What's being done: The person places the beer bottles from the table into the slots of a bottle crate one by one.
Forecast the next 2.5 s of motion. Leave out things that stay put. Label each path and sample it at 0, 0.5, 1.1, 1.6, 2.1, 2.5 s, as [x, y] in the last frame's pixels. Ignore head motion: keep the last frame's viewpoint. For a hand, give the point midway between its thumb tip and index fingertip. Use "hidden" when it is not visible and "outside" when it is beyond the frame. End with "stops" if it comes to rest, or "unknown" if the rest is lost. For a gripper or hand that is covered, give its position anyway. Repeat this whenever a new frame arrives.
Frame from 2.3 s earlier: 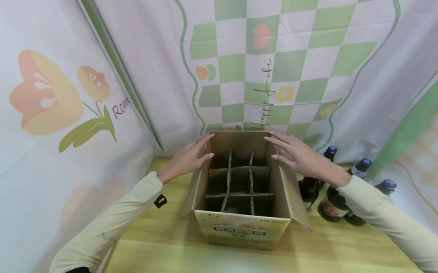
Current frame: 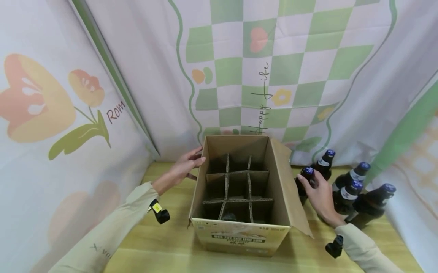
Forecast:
brown beer bottle with blue cap: [303, 185] [302, 187] [304, 187] [305, 185] [311, 165] [310, 153]
right hand: [311, 174] [309, 174] [312, 169] [320, 162] [332, 140] [334, 119]

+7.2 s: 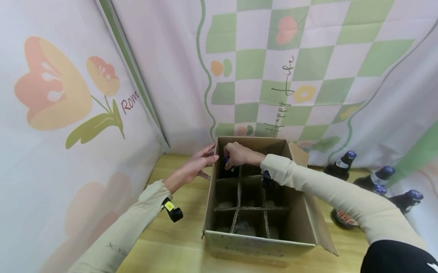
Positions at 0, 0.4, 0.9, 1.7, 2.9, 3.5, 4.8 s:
right hand: [235, 164] [235, 164] [241, 157] [273, 138] [313, 140] [332, 140] [345, 148]

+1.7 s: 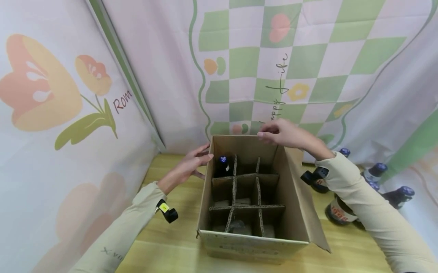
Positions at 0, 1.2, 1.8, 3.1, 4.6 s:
brown beer bottle with blue cap: [326, 176] [326, 176] [326, 176] [322, 166] [322, 168]
right hand: [267, 137] [307, 138] [326, 138] [339, 145] [334, 150]

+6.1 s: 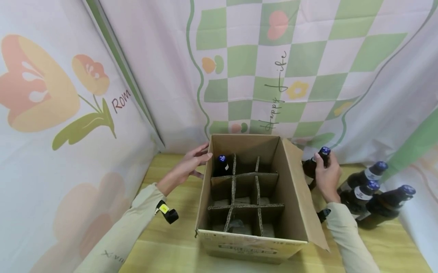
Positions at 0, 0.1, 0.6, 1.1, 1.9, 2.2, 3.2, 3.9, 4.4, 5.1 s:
brown beer bottle with blue cap: [313, 167] [313, 167] [311, 170] [314, 167] [321, 170] [323, 169] [326, 148] [312, 131] [302, 128] [293, 128]
right hand: [328, 154] [326, 154] [322, 156] [327, 153] [339, 142] [339, 140] [349, 115] [332, 96] [322, 92] [311, 91]

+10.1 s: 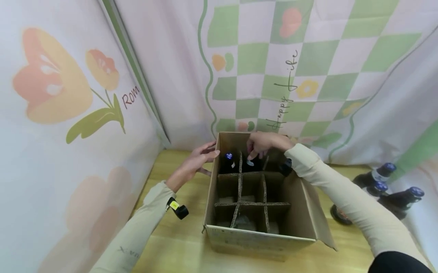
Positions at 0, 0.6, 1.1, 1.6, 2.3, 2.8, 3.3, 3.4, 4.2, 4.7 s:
brown beer bottle with blue cap: [344, 212] [344, 212] [344, 212] [344, 212] [344, 212] [345, 202] [345, 193] [345, 191] [327, 166] [328, 166]
right hand: [257, 156] [270, 142] [285, 142] [300, 136] [350, 134] unknown

